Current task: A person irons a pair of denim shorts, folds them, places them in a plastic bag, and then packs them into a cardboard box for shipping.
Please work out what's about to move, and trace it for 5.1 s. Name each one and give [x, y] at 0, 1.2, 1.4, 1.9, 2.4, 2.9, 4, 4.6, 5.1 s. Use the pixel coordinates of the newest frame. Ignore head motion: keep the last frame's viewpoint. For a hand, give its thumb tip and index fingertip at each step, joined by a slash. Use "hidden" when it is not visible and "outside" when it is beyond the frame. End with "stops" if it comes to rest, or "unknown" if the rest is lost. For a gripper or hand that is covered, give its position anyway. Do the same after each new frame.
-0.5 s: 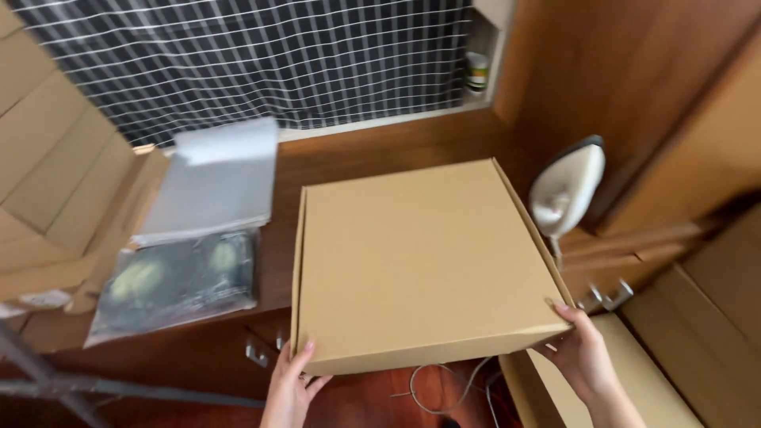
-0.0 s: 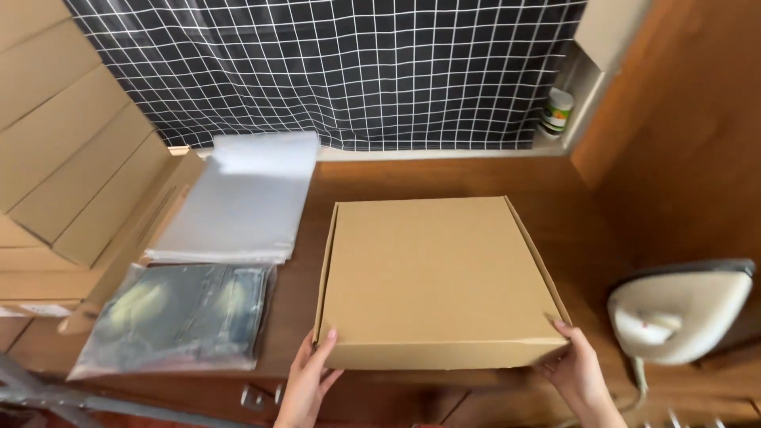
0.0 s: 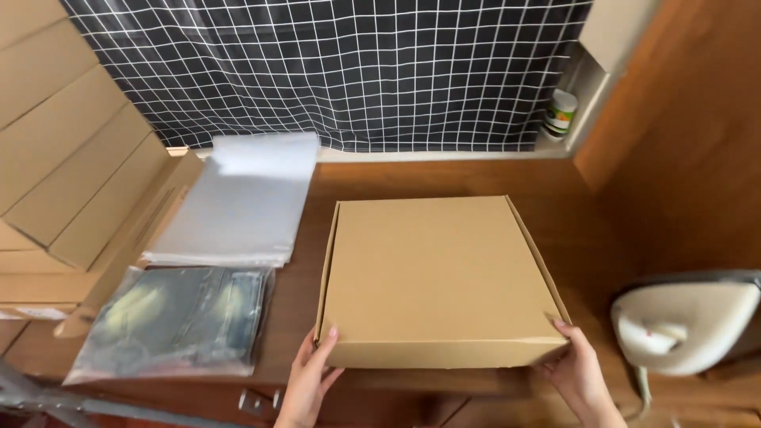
brown cardboard mailer box: [434, 279] [418, 187] [417, 183] [419, 194] [419, 194] [419, 194] [419, 194] [417, 152] [430, 192]
denim shorts in clear plastic bag: [176, 321] [176, 321] [176, 321] [176, 321] [176, 321] [183, 316] [422, 214] [420, 209] hidden
left hand: [332, 332]/[322, 323] [308, 67]/[307, 72] [317, 34]/[314, 31] [277, 166]/[285, 167] [110, 325]/[104, 324] [107, 313]/[116, 334] [370, 216]/[355, 214] [350, 120]/[337, 118] [323, 239]/[324, 229]
right hand: [557, 324]/[541, 313] [516, 242]/[514, 238] [516, 245]/[516, 243] [514, 237]/[526, 231] [270, 317]/[294, 294] [227, 297]/[256, 284] [472, 211]/[482, 199] [509, 240]/[512, 226] [563, 208]/[542, 215]

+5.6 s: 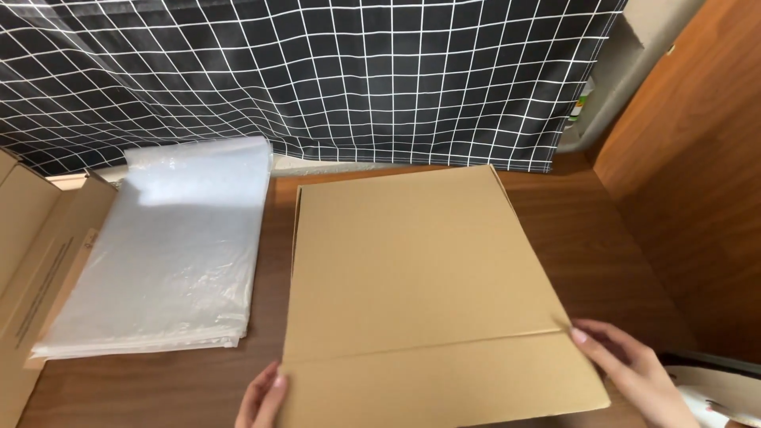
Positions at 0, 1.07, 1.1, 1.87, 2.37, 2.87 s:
brown cardboard mailer box: [422, 291] [461, 265] [460, 259] [427, 268] [425, 265] [463, 365]
left hand: [288, 381]/[277, 369] [204, 337]/[226, 286] [214, 309]/[229, 276] [169, 279]/[205, 209] [225, 262]/[234, 203] [295, 319]/[310, 311]
right hand: [574, 336]/[566, 326] [753, 252]/[679, 192] [746, 245]/[679, 187] [719, 199]/[687, 152] [695, 290]/[683, 266] unknown

